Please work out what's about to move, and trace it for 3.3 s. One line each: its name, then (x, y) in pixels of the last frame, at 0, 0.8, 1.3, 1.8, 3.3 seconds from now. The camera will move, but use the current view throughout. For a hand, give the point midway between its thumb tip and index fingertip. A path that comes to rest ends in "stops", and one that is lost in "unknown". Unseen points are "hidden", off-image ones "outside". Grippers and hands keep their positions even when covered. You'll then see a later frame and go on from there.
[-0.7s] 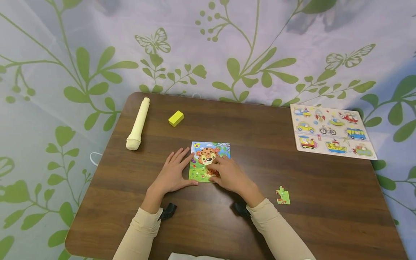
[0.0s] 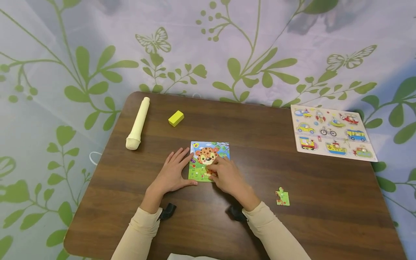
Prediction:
green corner jigsaw piece: (283, 198) (283, 198) (283, 198) (274, 191) (224, 171)
right hand: (210, 175) (222, 175) (292, 199) (279, 196) (223, 173)

